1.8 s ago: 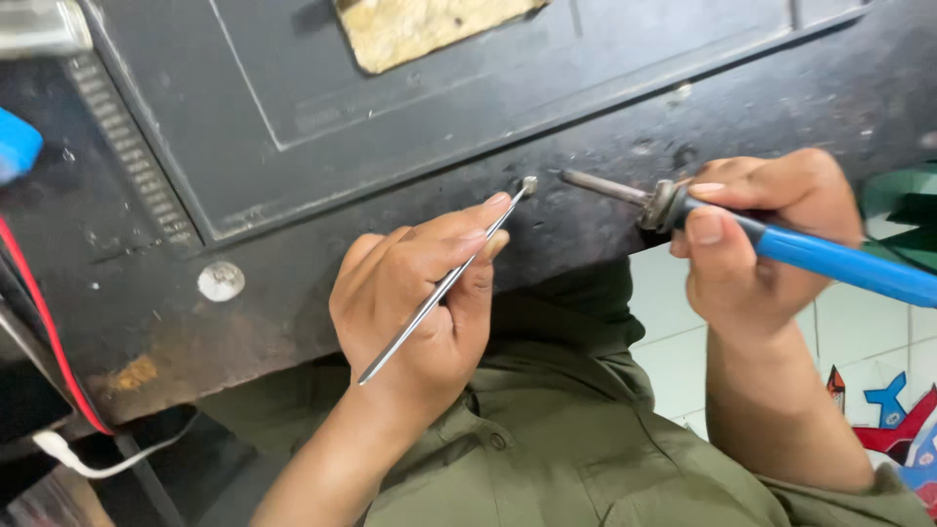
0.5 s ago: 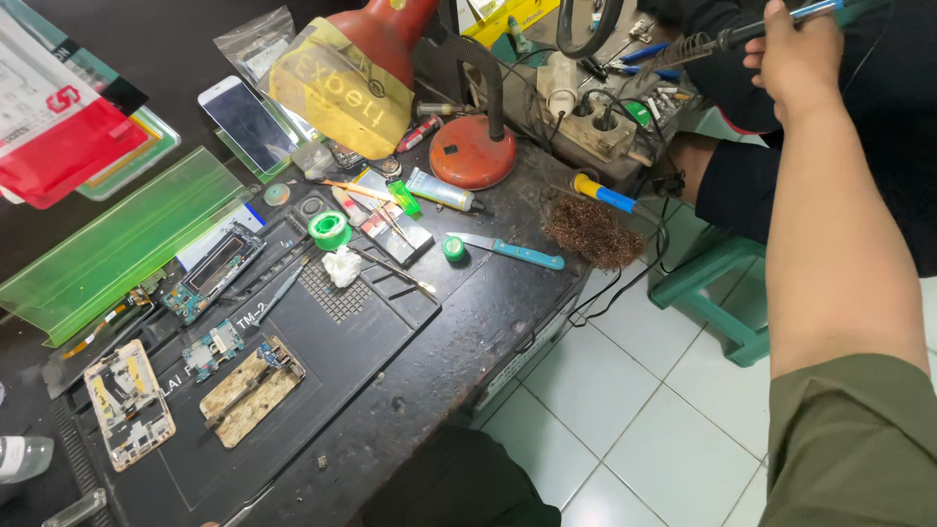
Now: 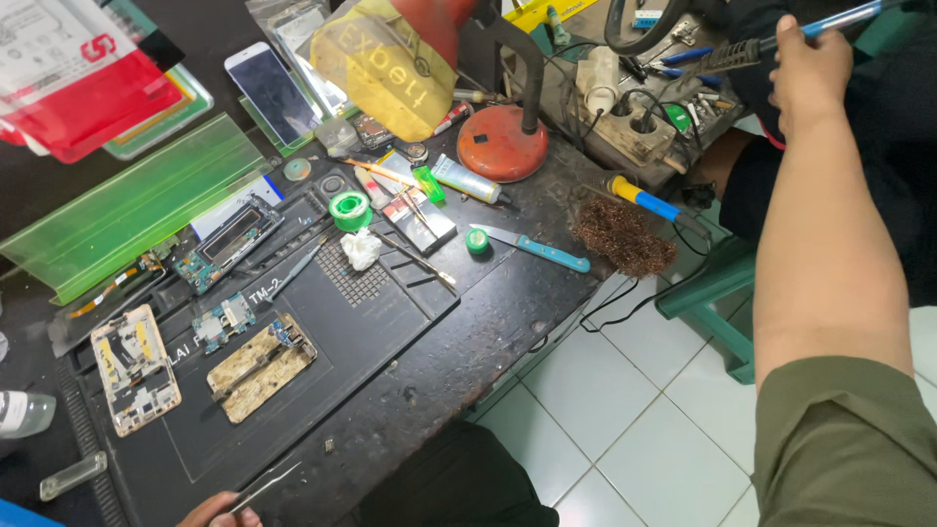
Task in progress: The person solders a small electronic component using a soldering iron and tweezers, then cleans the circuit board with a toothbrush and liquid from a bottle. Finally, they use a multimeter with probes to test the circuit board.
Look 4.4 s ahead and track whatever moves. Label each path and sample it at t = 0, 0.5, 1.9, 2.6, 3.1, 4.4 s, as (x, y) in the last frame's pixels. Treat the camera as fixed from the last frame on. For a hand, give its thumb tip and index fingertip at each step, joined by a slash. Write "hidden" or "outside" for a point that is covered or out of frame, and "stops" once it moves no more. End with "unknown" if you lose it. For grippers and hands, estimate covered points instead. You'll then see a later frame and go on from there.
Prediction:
metal tweezers: hidden outside (368, 431) (272, 248) (265, 338) (354, 309)
small electronic component: (328, 444) (328, 444) (330, 439) (246, 255) hidden hidden

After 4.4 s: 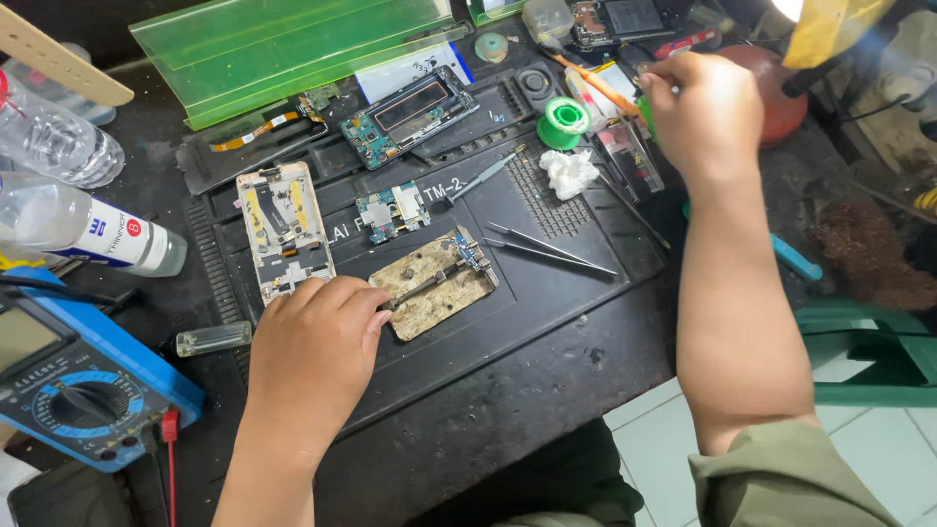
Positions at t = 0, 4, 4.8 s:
orange toothbrush: (603, 88) (499, 138) (389, 235)
clear bottle with blue and white label: (95, 231) (385, 241) (370, 232)
left hand: (380, 320)/(388, 299) (382, 276)/(350, 237) (350, 264)/(328, 237)
right hand: (649, 83)/(649, 78) (575, 158)/(542, 98) (411, 210)/(399, 225)

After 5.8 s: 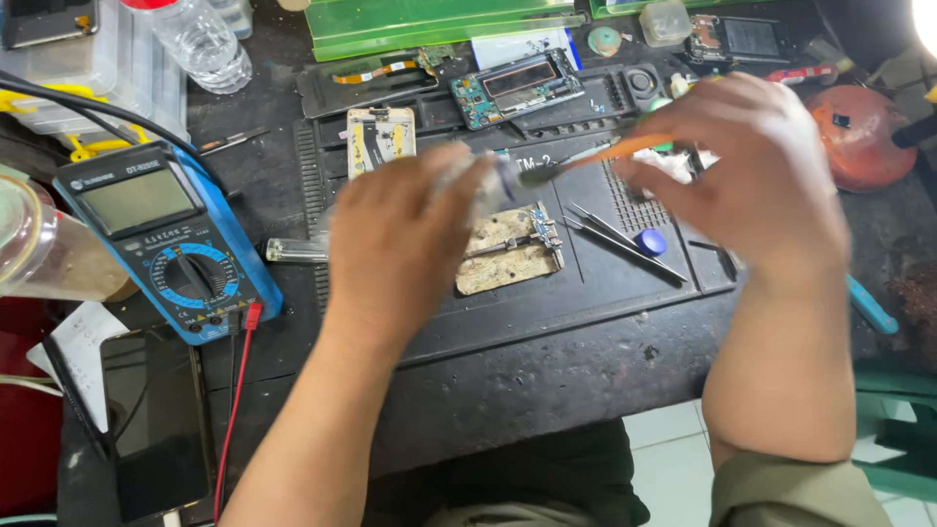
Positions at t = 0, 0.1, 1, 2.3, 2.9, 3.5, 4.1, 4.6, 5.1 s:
orange toothbrush: (615, 149) (691, 134) (620, 177) (536, 140) (559, 185) (492, 155) (515, 161) (472, 132) (488, 135)
clear bottle with blue and white label: (454, 187) (415, 169) (433, 178) (462, 239) (447, 306) (452, 300) (450, 300) (469, 240) (504, 220)
blue bottle cap: (651, 242) (651, 242) (641, 223) (495, 201) (500, 211) (507, 223) (518, 210) (524, 199) (529, 188)
left hand: (476, 192)/(483, 160) (443, 167)/(419, 125) (458, 197)/(423, 125) (474, 280)/(485, 191) (484, 294)/(518, 238) (491, 308)/(516, 251) (491, 291)/(515, 243) (510, 250)/(476, 174) (521, 230)/(492, 172)
right hand: (612, 163)/(635, 142) (674, 153)/(742, 167) (646, 226)/(669, 211) (519, 215)/(569, 193) (537, 203)/(548, 195) (491, 178)/(466, 152) (550, 222)/(522, 193) (507, 142)/(572, 202) (529, 142)/(581, 200)

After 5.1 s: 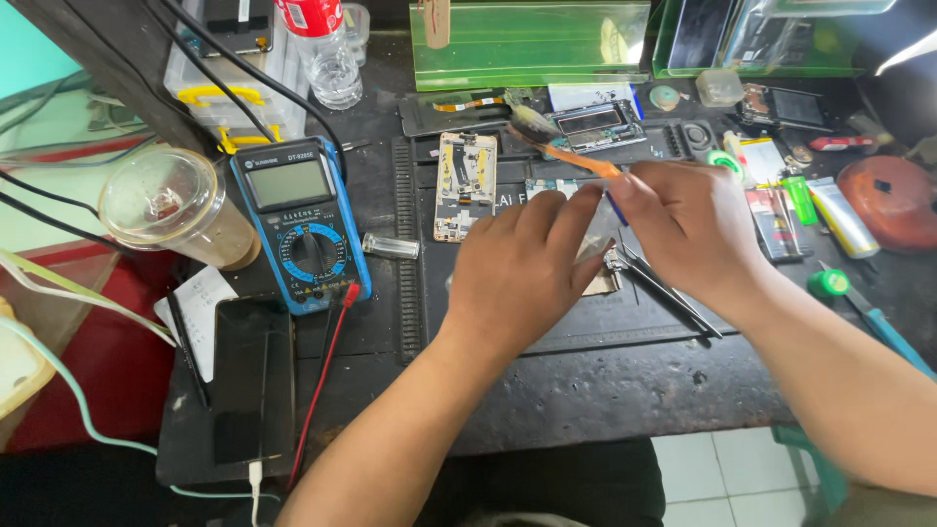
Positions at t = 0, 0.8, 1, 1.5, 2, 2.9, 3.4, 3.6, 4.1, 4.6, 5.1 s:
orange toothbrush: (586, 161) (659, 160) (660, 160) (676, 216) (645, 268) (628, 272) (648, 286) (636, 294) (628, 272) (648, 297) (628, 283)
clear bottle with blue and white label: (586, 234) (322, 58) (316, 61) (339, 87) stops
blue bottle cap: (618, 206) (300, 11) hidden hidden hidden hidden hidden hidden hidden (306, 8) (306, 8)
left hand: (603, 242)/(590, 189) (334, 63)/(273, 24) (333, 59)/(233, 51) (580, 201)/(555, 210) (537, 275)/(523, 272) (542, 264)/(527, 270) (539, 263)/(525, 273) (539, 268)/(527, 272) stops
right hand: (622, 169)/(657, 223) (678, 177)/(696, 200) (681, 177)/(694, 188) (717, 195)/(756, 218) (684, 285)/(652, 266) (657, 325)/(633, 282) (681, 339)/(656, 299) (676, 348)/(650, 306) (660, 332)/(635, 292) (686, 350)/(658, 314) (653, 332)/(633, 301)

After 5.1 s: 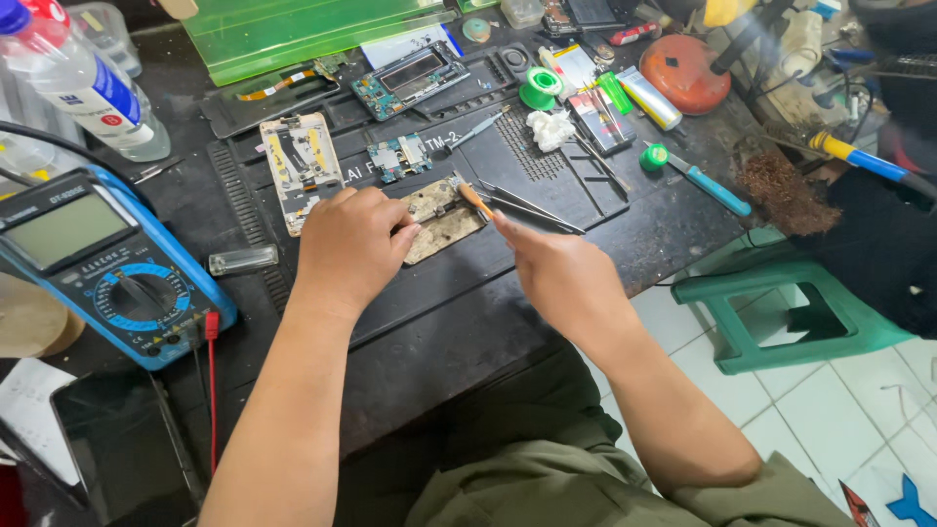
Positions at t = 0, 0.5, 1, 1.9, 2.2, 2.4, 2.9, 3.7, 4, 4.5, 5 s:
metal tweezers: (533, 209) (533, 209) (533, 209) (521, 161) (502, 122) (562, 162) stops
orange toothbrush: (488, 211) (514, 208) (490, 217) (515, 184) (499, 154) (481, 154) (486, 177) (481, 176) (490, 165) stops
left hand: (413, 229)/(404, 232) (414, 229)/(404, 230) (412, 230)/(402, 232) (408, 228)/(402, 226) (397, 231)/(394, 229) (406, 226)/(390, 230) (399, 231)/(392, 233) (395, 231)/(396, 230) stops
right hand: (522, 248)/(498, 226) (548, 251)/(521, 220) (527, 249)/(507, 236) (536, 187)/(536, 189) (520, 141)/(524, 153) (472, 122)/(524, 135) (481, 133)/(516, 146) (484, 128)/(521, 144) (494, 124)/(528, 137) (490, 124)/(517, 139) (481, 122)/(519, 138)

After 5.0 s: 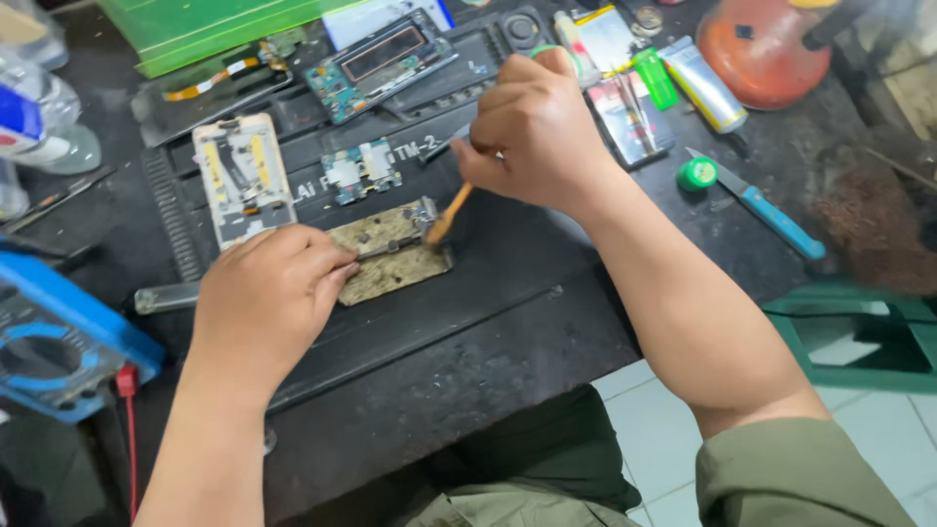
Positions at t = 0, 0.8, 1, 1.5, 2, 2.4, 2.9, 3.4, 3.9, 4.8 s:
orange toothbrush: (463, 195) (495, 120) (501, 123) (546, 103) (499, 212) (524, 230) (491, 148) (445, 165) (407, 196) (401, 198)
clear bottle with blue and white label: (29, 129) (29, 129) outside (317, 177) (431, 259) (403, 293) (311, 233) (297, 219) (310, 229) (300, 227)
blue bottle cap: outside outside outside (308, 125) (428, 220) (400, 240) (442, 191) (382, 210) stops
left hand: (341, 270)/(352, 267) outside outside (341, 195)/(267, 131) (423, 290)/(379, 206) (403, 328)/(390, 277) (338, 262)/(274, 189) (258, 211)/(272, 186) (299, 200)/(314, 193) (290, 202)/(304, 190)
right hand: (453, 138)/(504, 158) (515, 77)/(530, 120) (529, 97)/(514, 115) (492, 140)/(496, 112) (463, 233)/(457, 194) (463, 251)/(449, 239) (480, 207)/(471, 137) (475, 153)/(467, 156) (439, 187)/(436, 199) (431, 190)/(433, 202)

